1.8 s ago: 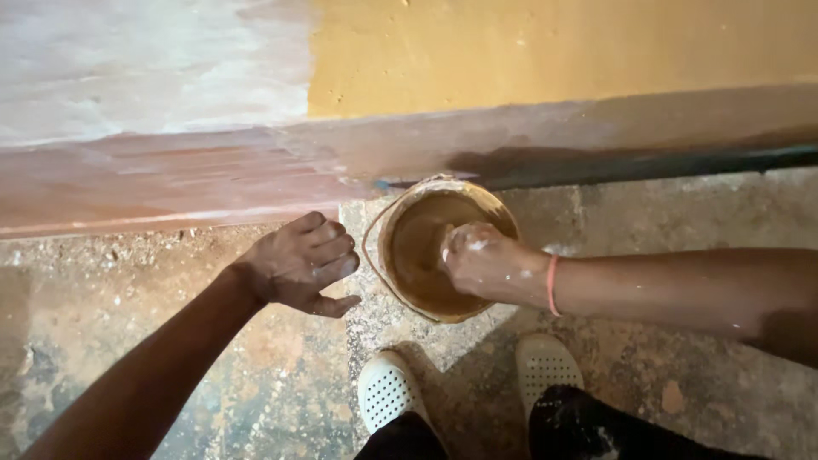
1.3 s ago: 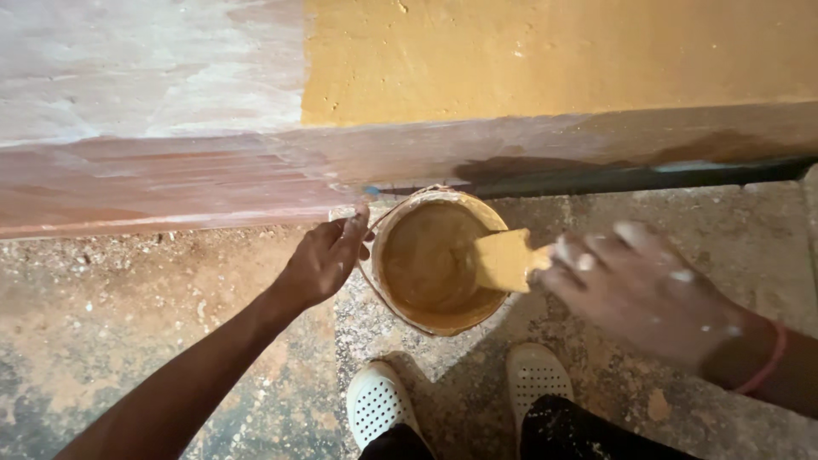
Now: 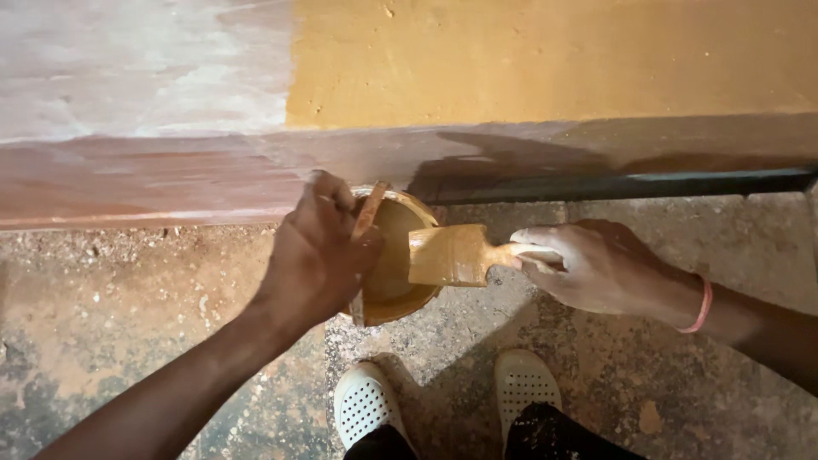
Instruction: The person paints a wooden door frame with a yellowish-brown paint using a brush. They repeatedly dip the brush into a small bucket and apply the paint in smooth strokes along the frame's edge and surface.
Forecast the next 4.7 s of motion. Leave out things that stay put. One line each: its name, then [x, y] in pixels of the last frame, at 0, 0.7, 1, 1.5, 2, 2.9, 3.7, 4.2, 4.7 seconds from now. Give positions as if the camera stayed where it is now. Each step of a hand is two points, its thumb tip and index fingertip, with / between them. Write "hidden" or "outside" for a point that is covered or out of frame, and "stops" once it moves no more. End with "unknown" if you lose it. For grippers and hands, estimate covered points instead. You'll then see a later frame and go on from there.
paint brush: [476, 256] [478, 266] [513, 272] [542, 226] [586, 202] [615, 208] [498, 237] [502, 233] [518, 229]
left hand: [374, 235]/[357, 204] [294, 208]/[287, 213] [295, 204]/[261, 228] [565, 249]/[562, 168] [543, 284]/[552, 209] [541, 278]/[492, 199] [535, 289]/[479, 208] [540, 307]/[503, 233] [538, 310]/[504, 242]
right hand: [528, 273]/[516, 241] [544, 286]/[532, 269] [569, 280]/[556, 276] [549, 287]/[531, 272] [591, 269]/[578, 262] [618, 256]/[597, 258] [523, 267]/[505, 267] [523, 261]/[511, 267] [533, 258]/[523, 253]

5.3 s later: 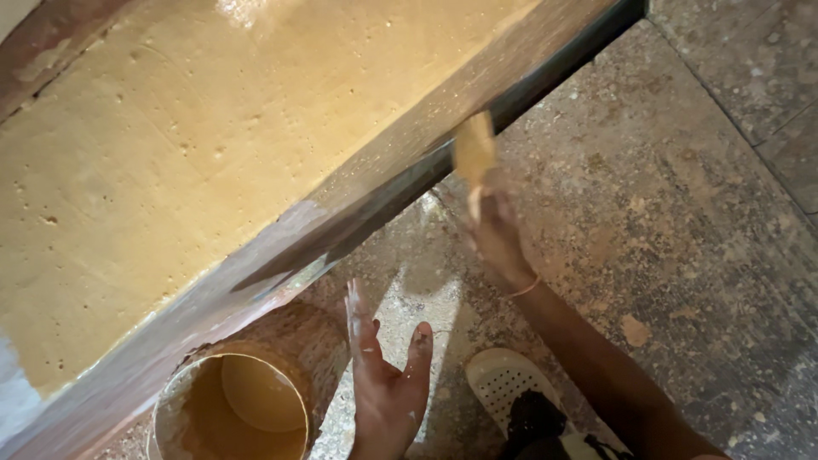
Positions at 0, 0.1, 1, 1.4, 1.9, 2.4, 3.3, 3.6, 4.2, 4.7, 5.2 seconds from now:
paint brush: [476, 164] [439, 187] [422, 205] [401, 237] outside outside outside hidden hidden [209, 391] [233, 355]
left hand: [426, 329]/[353, 281] [427, 330]/[354, 281] [426, 333]/[351, 284] [420, 336]/[333, 275] [439, 355]/[327, 270] [445, 361]/[329, 283] [432, 334]/[336, 252] [438, 336]/[340, 252] [463, 361]/[432, 280] [510, 410]/[507, 366] [501, 405]/[486, 369]
right hand: [485, 191]/[472, 197] [446, 212]/[441, 220] [441, 235]/[434, 236] [431, 283]/[428, 268] [484, 21]/[457, 42] outside outside outside outside [251, 334]/[214, 341] [243, 325]/[254, 324]

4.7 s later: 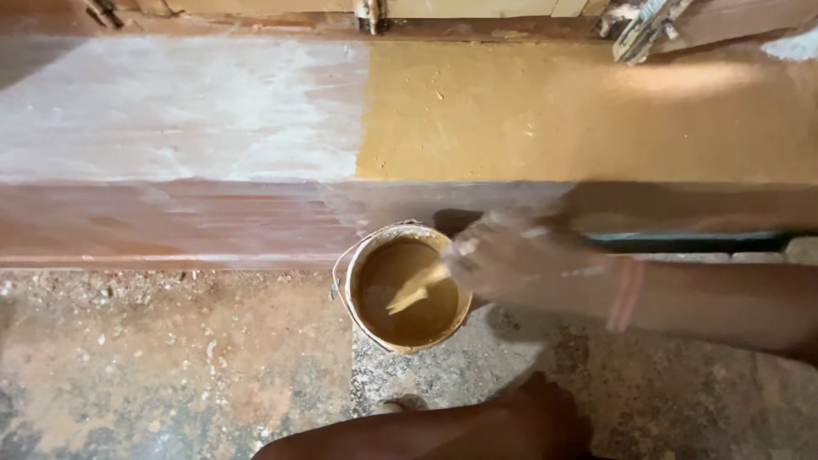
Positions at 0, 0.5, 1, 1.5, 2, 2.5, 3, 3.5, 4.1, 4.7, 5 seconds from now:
paint brush: [422, 284] [418, 280] [476, 254] [481, 277] [522, 244] [511, 211] [564, 246] [544, 257] [463, 243] [399, 251] [415, 239]
small paint bucket: [408, 289] [408, 289] [408, 289] [408, 289] [408, 289] [408, 289] [431, 291] [429, 294] [429, 401] [420, 398] [420, 398]
left hand: [577, 459]/[576, 429] [558, 459]/[544, 431] [545, 457]/[533, 442] [576, 458]/[558, 445] [569, 433]/[550, 423] [429, 364]/[411, 363] [369, 257]/[359, 263] [426, 274]/[421, 272] [447, 400]/[447, 374] [362, 303]/[345, 278] [367, 263]/[341, 213]
right hand: [483, 263]/[458, 254] [444, 264]/[450, 268] [529, 243]/[514, 238] [556, 266]/[532, 262] [578, 245]/[592, 270] [546, 220]/[548, 263] [600, 255]/[587, 292] [578, 281]/[568, 301] [490, 264]/[475, 267] [404, 262]/[409, 268] [419, 249]/[423, 254]

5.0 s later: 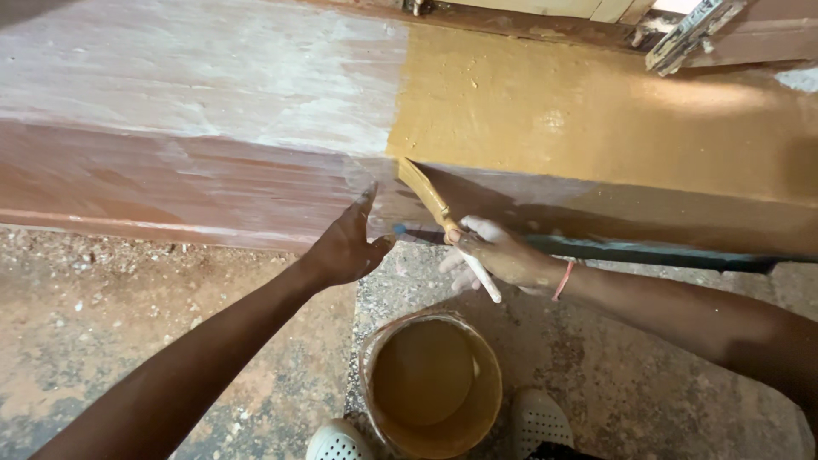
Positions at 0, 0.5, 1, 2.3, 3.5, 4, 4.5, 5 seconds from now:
paint brush: [445, 222] [505, 232] [526, 265] [611, 253] [573, 252] [537, 238] [553, 255] [544, 247]
left hand: [389, 241]/[368, 186] [398, 246]/[378, 185] [402, 249]/[382, 190] [425, 269]/[433, 197] [423, 301]/[410, 245] [423, 320]/[407, 276] [426, 320]/[421, 246] [438, 296]/[427, 222]
right hand: [451, 233]/[448, 239] [518, 239]/[506, 249] [536, 279]/[523, 283] [615, 271]/[600, 272] [571, 269]/[557, 263] [550, 256]/[536, 256] [551, 270]/[544, 263] [548, 276]/[544, 268]

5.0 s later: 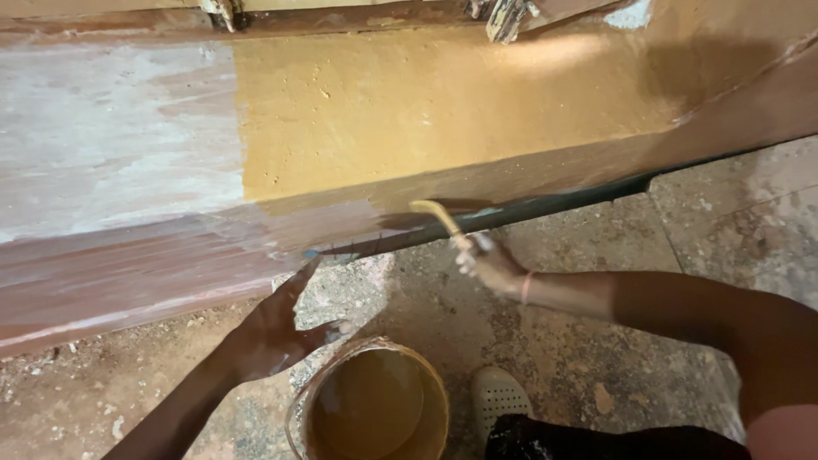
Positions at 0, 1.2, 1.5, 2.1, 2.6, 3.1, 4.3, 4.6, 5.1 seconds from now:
paint brush: [452, 229] [493, 237] [439, 382] [378, 386] [420, 371] [469, 320] [475, 334] [461, 325] [446, 224]
left hand: [346, 330]/[317, 251] [322, 392]/[318, 299] [309, 393]/[306, 310] [323, 381]/[316, 316] [322, 389]/[320, 306] [315, 397]/[309, 313] [314, 393]/[297, 323] [313, 395]/[296, 321] [316, 365]/[304, 318]
right hand: [464, 257]/[459, 248] [509, 263]/[509, 270] [467, 357]/[453, 335] [409, 421]/[403, 405] [484, 346]/[433, 349] [545, 303]/[491, 287] [516, 302]/[497, 298] [495, 296]/[486, 292] [469, 238]/[477, 228]

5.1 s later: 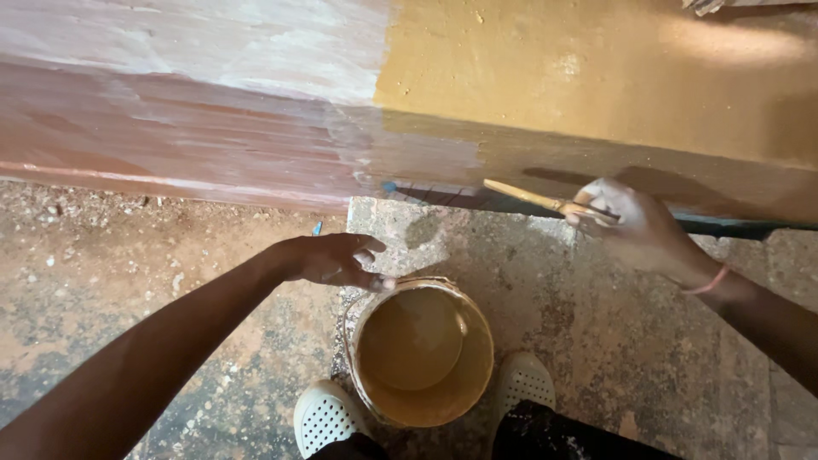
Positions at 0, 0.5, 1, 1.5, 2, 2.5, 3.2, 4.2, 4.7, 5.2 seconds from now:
paint brush: [550, 202] [445, 212] [427, 200] [458, 200] [561, 227] [452, 235] [439, 210] [447, 237] [410, 194] [485, 206]
left hand: [387, 289]/[377, 246] [389, 270]/[368, 213] [392, 254]/[365, 189] [393, 256]/[369, 188] [390, 255]/[367, 192] [403, 239]/[355, 165] [407, 248]/[403, 208] [403, 252]/[396, 210] [399, 249]/[386, 203] [397, 251]/[384, 203]
right hand: [571, 222]/[579, 217] [457, 224]/[447, 219] [432, 214]/[427, 209] [465, 212]/[459, 212] [566, 246]/[552, 231] [461, 254]/[451, 254] [444, 227]/[440, 228] [463, 261]/[472, 253] [426, 215]/[428, 222] [497, 231]/[493, 228]

